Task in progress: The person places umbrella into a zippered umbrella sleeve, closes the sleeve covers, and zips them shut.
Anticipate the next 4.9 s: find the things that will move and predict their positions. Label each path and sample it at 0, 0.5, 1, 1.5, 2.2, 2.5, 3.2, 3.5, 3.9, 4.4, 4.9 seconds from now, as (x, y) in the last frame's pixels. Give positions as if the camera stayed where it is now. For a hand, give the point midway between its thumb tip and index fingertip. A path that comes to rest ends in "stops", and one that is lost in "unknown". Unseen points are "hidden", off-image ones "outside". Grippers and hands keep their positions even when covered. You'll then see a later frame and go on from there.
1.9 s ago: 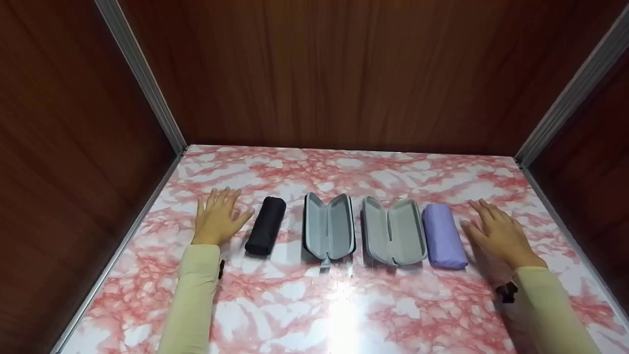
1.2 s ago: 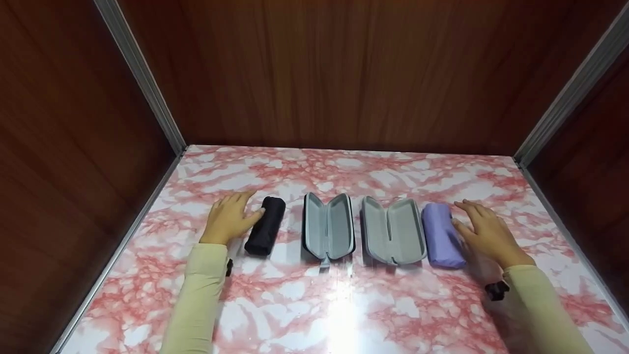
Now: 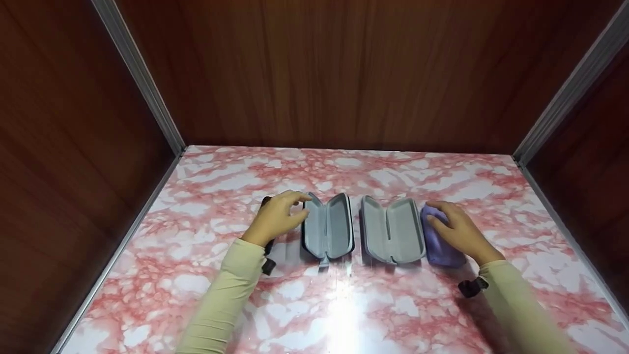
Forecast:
left hand: (316, 202) (346, 202) (373, 202) (383, 206) (380, 214) (376, 217) (380, 219) (380, 218) (380, 218) (382, 218) (385, 221)
right hand: (431, 206) (426, 206) (424, 205) (422, 205) (420, 209) (419, 210) (418, 215) (419, 216) (417, 215) (440, 208) (448, 216)

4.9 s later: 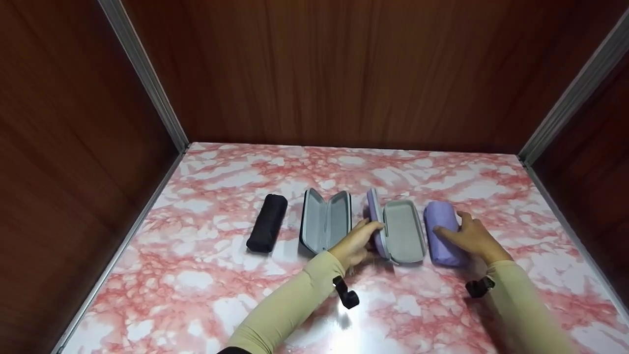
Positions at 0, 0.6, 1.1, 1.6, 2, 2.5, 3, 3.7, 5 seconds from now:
folded purple umbrella: (445, 234) (444, 231) (445, 229) (447, 220) (440, 219) (421, 223) (410, 226) (406, 228) (413, 230)
right hand: (451, 215) (445, 215) (450, 211) (457, 201) (449, 199) (429, 205) (417, 206) (416, 213) (419, 217)

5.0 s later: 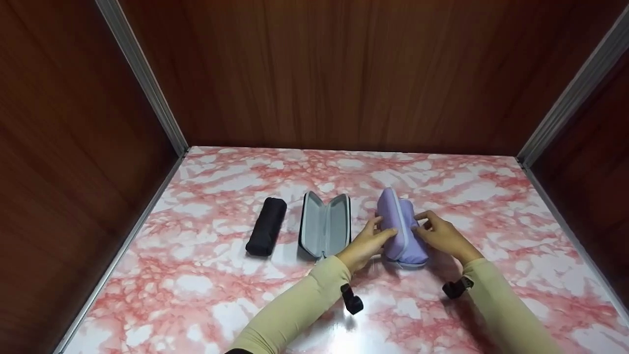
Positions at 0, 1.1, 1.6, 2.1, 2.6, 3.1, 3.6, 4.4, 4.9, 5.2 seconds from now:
purple zippered hard case: (400, 228) (406, 231) (407, 233) (406, 234) (407, 234) (408, 234) (407, 235) (410, 217) stops
left hand: (395, 221) (408, 229) (412, 231) (413, 232) (412, 232) (411, 234) (408, 234) (400, 220) (412, 229) (408, 227)

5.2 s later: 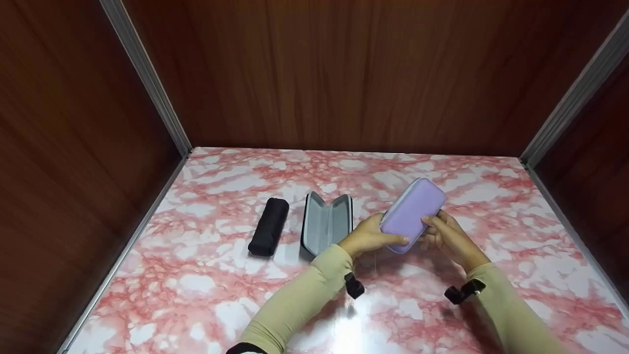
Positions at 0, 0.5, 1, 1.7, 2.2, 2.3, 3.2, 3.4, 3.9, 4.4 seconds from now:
purple zippered hard case: (412, 215) (413, 211) (411, 209) (410, 211) (400, 207) (399, 204) (390, 197) stops
left hand: (410, 227) (399, 219) (392, 213) (391, 204) (382, 199) (379, 197) (369, 192) stops
right hand: (426, 212) (424, 214) (419, 214) (417, 207) (413, 208) (417, 205) (419, 198) (412, 200) (393, 205) (383, 208)

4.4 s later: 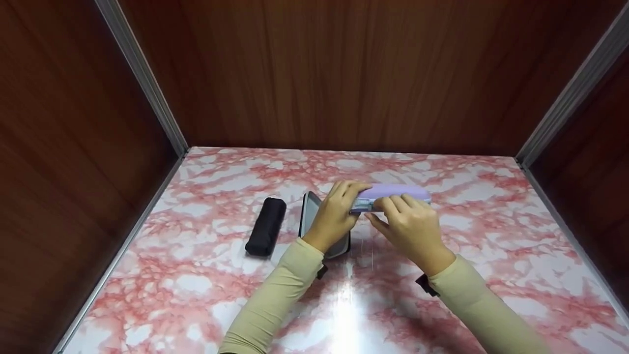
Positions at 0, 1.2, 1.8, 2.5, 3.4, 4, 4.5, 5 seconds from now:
left hand: (369, 192) (367, 192) (366, 191) (363, 192) (359, 190) stops
right hand: (380, 208) (388, 206) (391, 205) (398, 205) (408, 206) (414, 205) (416, 205) (421, 203)

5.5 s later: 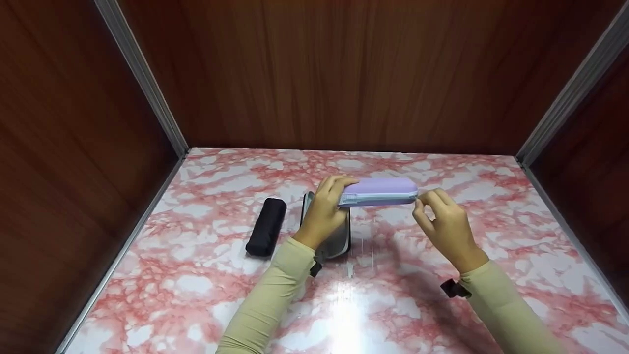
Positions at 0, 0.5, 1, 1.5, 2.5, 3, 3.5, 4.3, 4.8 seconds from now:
left hand: (356, 188) (358, 191) (358, 191) (370, 193) (374, 189) (374, 191) (373, 191) (369, 190) (366, 189)
right hand: (424, 201) (426, 203) (428, 201) (430, 200) (401, 202) (395, 204) stops

